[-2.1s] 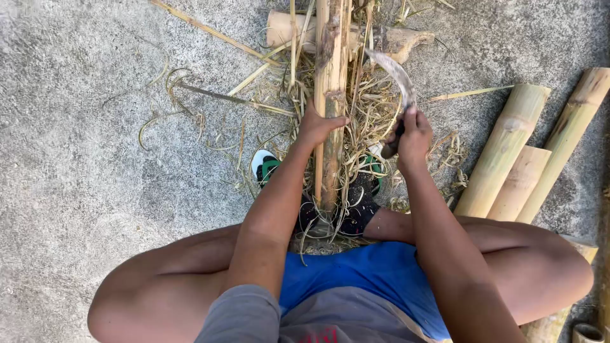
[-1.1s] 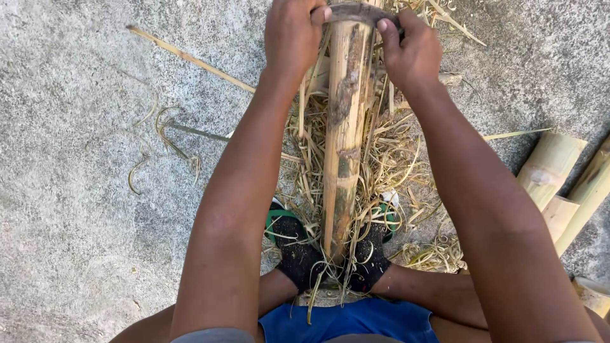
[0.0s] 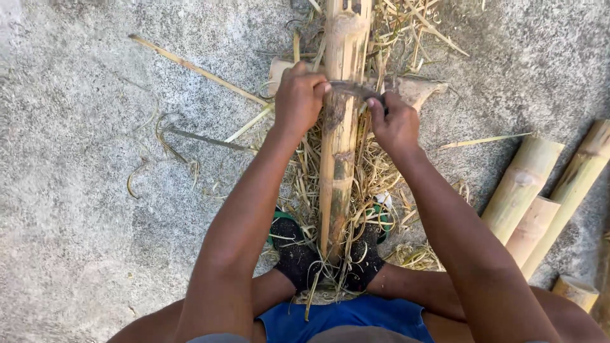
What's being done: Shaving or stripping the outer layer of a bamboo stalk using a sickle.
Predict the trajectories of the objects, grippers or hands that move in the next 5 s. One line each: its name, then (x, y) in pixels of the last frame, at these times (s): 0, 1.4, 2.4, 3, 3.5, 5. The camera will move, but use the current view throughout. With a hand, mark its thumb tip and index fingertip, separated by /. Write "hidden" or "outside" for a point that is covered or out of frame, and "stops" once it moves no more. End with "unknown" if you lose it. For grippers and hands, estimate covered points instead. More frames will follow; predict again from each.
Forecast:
curved sickle: (362, 91) (362, 11) (362, 49) (354, 75) (356, 16) hidden
left hand: (324, 81)/(328, 84) outside/(315, 8) (322, 51)/(321, 56) (315, 67)/(318, 68) (320, 11)/(318, 11) outside
right hand: (371, 99)/(375, 107) (377, 14)/(386, 28) (375, 53)/(378, 63) (365, 78)/(366, 86) (369, 27)/(366, 41) outside

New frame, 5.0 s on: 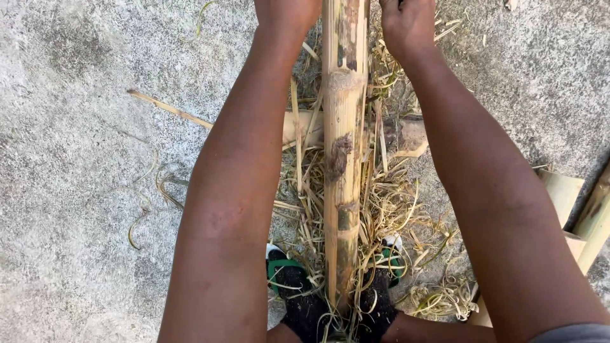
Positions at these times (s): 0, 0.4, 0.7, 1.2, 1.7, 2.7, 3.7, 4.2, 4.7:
curved sickle: hidden (363, 76) (359, 110) outside (361, 80) outside outside (359, 82) outside
left hand: outside/(311, 2) (328, 73)/(327, 73) (318, 112)/(321, 107) outside (317, 79)/(318, 80) outside outside (320, 85)/(320, 90) (309, 5)/(312, 10)
right hand: outside/(384, 2) (380, 81)/(379, 94) (374, 113)/(377, 124) outside (374, 82)/(379, 92) outside outside (376, 86)/(386, 98) outside/(388, 9)

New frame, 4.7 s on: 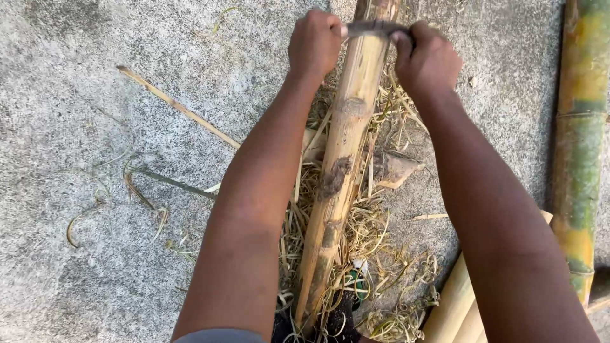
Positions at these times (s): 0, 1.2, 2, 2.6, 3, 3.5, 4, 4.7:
curved sickle: (381, 29) (359, 142) (346, 186) (350, 163) (350, 160) (337, 210) (350, 165) (344, 194)
left hand: (339, 26)/(340, 30) (320, 136)/(322, 137) (320, 170)/(319, 172) (324, 147)/(322, 149) (326, 144)/(324, 145) (310, 198)/(309, 201) (326, 151)/(324, 151) (314, 188)/(317, 189)
right hand: (397, 31)/(406, 48) (372, 149)/(375, 160) (356, 193)/(358, 205) (359, 173)/(359, 183) (359, 171)/(360, 183) (347, 218)/(346, 229) (360, 174)/(365, 187) (357, 200)/(362, 213)

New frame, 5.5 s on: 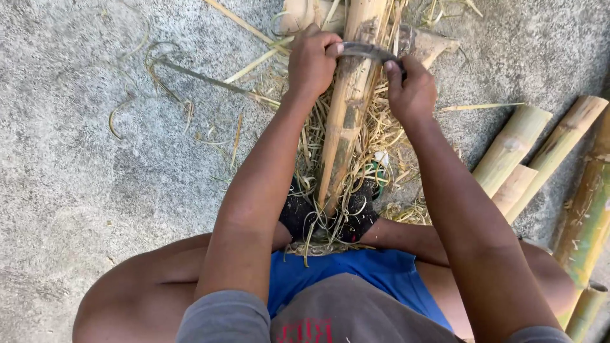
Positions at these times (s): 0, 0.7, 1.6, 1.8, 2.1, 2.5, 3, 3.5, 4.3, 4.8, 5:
curved sickle: (374, 52) (363, 97) (362, 90) (358, 93) (348, 153) (356, 91) (355, 87) (351, 125) (349, 124) (348, 170) (347, 128)
left hand: (341, 45)/(339, 46) (326, 95)/(328, 99) (326, 87)/(328, 91) (321, 93)/(323, 96) (314, 159)/(318, 161) (320, 88)/(322, 90) (321, 93)/(323, 94) (322, 123)/(319, 120) (315, 127)/(321, 131) (315, 181)/(318, 184) (316, 129)/(320, 130)
right hand: (389, 63)/(395, 75) (379, 99)/(380, 109) (375, 96)/(376, 101) (369, 101)/(371, 112) (362, 152)/(365, 156) (365, 97)/(369, 100) (364, 96)/(367, 105) (362, 123)/(361, 126) (363, 127)/(361, 138) (358, 173)/(360, 169) (360, 133)/(360, 134)

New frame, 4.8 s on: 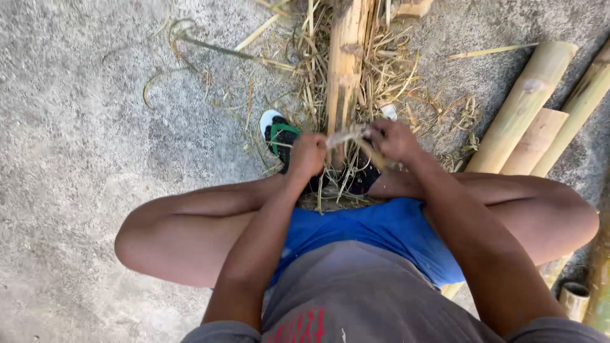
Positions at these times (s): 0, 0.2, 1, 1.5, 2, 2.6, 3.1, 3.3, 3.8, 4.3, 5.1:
curved sickle: (356, 132) (353, 87) (355, 118) (408, 71) (425, 60) (484, 31) (469, 76) (457, 72) (440, 79) (446, 34) outside
long shaved bamboo stalk: (345, 69) (345, 69) (345, 69) (345, 69) (345, 69) (346, 44) (358, 18) (352, 27) (363, 32) (368, 22) outside
thin bamboo bark strip: hidden hidden hidden (342, 84) (331, 165) outside stops
left hand: (324, 146)/(328, 149) (322, 91)/(326, 93) (324, 120)/(324, 117) (354, 100)/(349, 99) (333, 188)/(325, 187) (357, 83)/(310, 62) (375, 40)/(328, 15) (371, 42)/(337, 17) (377, 51)/(344, 13) (383, 48)/(353, 27) outside
right hand: (367, 133)/(369, 131) (366, 90)/(367, 93) (368, 116)/(371, 117) (413, 85)/(403, 100) (427, 79)/(413, 91) (463, 57)/(461, 59) (456, 107)/(451, 110) (447, 103)/(443, 109) (435, 103)/(428, 108) (450, 65)/(436, 75) outside

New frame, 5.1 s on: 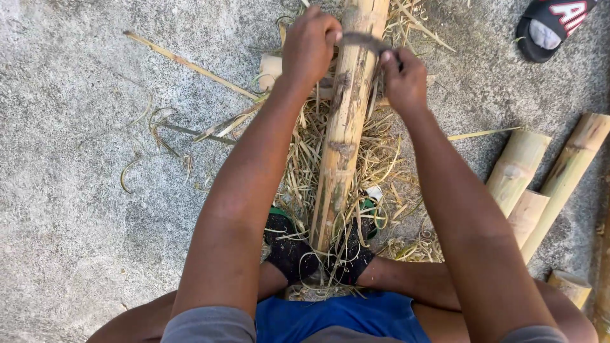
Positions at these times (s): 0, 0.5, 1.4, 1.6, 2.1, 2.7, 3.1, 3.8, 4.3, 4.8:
curved sickle: (372, 44) (371, 57) (371, 31) outside outside (354, 163) (368, 21) (349, 120) (359, 85) (366, 50)
left hand: (338, 32)/(336, 36) (333, 47)/(333, 52) (328, 23)/(333, 25) outside outside (320, 158)/(323, 158) (322, 13)/(325, 22) (309, 119)/(312, 124) (318, 84)/(321, 88) (320, 44)/(324, 50)
right hand: (387, 53)/(384, 67) (384, 64)/(383, 76) (382, 39)/(379, 51) (388, 2)/(388, 15) (385, 7)/(386, 24) (362, 167)/(362, 164) (384, 27)/(386, 39) (361, 124)/(361, 128) (370, 91)/(373, 99) (378, 57)/(376, 64)

